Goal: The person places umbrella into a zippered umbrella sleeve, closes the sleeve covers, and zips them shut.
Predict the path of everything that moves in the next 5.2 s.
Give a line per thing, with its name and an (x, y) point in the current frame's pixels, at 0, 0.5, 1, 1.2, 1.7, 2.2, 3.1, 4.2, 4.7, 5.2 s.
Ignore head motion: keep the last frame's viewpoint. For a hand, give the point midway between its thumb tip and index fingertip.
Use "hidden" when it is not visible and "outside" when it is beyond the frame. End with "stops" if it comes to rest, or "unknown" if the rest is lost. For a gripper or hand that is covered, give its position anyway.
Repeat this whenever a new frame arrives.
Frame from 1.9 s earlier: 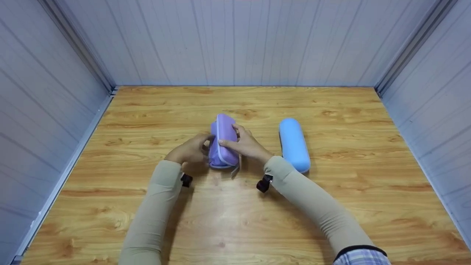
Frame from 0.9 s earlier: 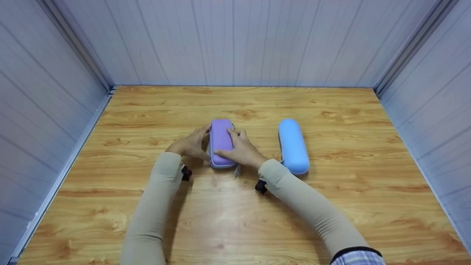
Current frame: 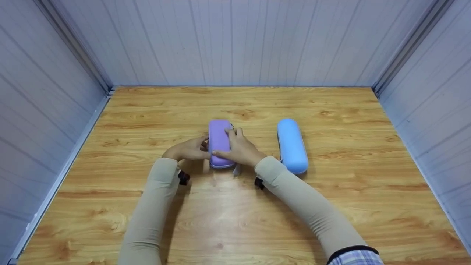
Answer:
left hand: (211, 143) (215, 131) (215, 131) stops
right hand: (217, 138) (218, 137) (218, 138) (221, 135) (231, 124) (229, 125) (231, 124) (230, 121) stops

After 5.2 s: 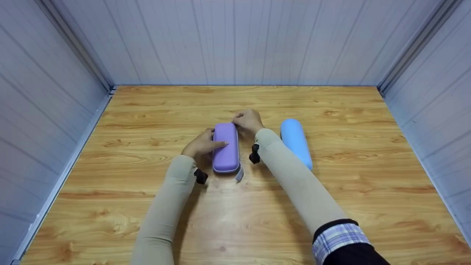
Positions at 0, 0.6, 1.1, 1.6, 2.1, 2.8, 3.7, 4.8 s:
left hand: (219, 135) (219, 135) (219, 135) (219, 136) (219, 136) (219, 134) (220, 124) (218, 128)
right hand: (230, 120) (224, 118) (223, 118) (225, 116) (229, 119) (230, 135) stops

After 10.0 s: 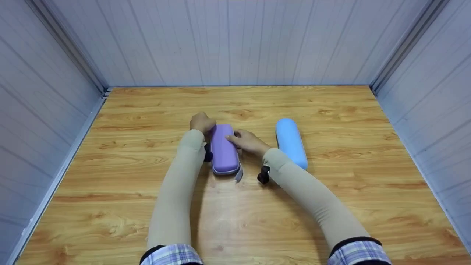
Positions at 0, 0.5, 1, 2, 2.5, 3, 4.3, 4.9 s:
left hand: (207, 122) (211, 124) (211, 126) (208, 127) (208, 130) (207, 130) (207, 137) (207, 139)

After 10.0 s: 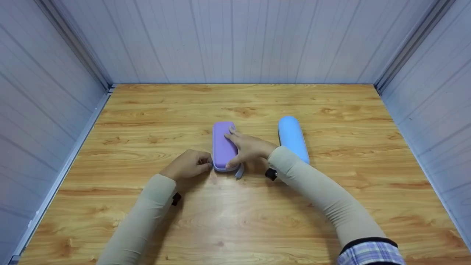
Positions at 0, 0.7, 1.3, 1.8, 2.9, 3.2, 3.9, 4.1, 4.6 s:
left hand: (209, 165) (208, 169) (211, 173) (212, 174) (221, 177) (214, 163) (216, 135) stops

